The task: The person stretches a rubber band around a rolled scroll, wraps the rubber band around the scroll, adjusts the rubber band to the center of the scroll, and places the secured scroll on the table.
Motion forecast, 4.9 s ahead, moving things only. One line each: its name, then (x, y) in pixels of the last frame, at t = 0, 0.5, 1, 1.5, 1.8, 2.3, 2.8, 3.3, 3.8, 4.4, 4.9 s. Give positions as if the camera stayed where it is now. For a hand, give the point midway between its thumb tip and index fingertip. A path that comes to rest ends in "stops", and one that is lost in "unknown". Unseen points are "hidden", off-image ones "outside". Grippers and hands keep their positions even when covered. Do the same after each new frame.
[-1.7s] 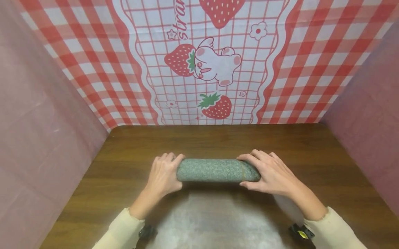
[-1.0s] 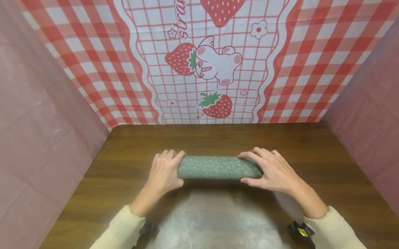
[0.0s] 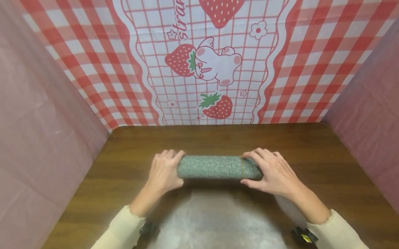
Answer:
left hand: (186, 165) (186, 164) (187, 165) (188, 165) (187, 165) (187, 166) (185, 166) (186, 167) (187, 168) (186, 168) (191, 171)

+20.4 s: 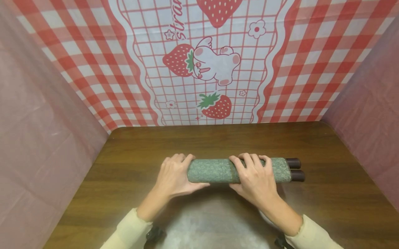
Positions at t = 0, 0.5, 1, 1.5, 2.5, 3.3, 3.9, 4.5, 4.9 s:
green rolled scroll: (226, 171) (224, 171) (224, 171) (224, 171) (224, 170) (222, 170) (220, 171) (221, 167) (220, 160)
thin yellow rubber band: (233, 171) (231, 171) (229, 171) (227, 171) (227, 171) (224, 170) (220, 171) (221, 167) (220, 160)
left hand: (204, 172) (203, 172) (202, 173) (202, 173) (204, 172) (201, 172) (197, 172) (200, 169) (200, 162)
right hand: (234, 170) (232, 171) (232, 171) (229, 171) (228, 171) (231, 168) (245, 170) (245, 165) (245, 159)

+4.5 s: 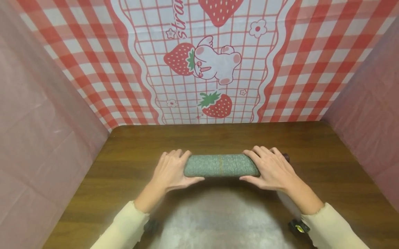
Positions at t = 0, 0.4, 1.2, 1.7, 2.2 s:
green rolled scroll: (221, 165) (220, 159) stops
thin yellow rubber band: (221, 165) (220, 159) stops
left hand: (200, 167) (200, 160) (202, 155) stops
right hand: (244, 164) (245, 158) (240, 153) (240, 156) (239, 156)

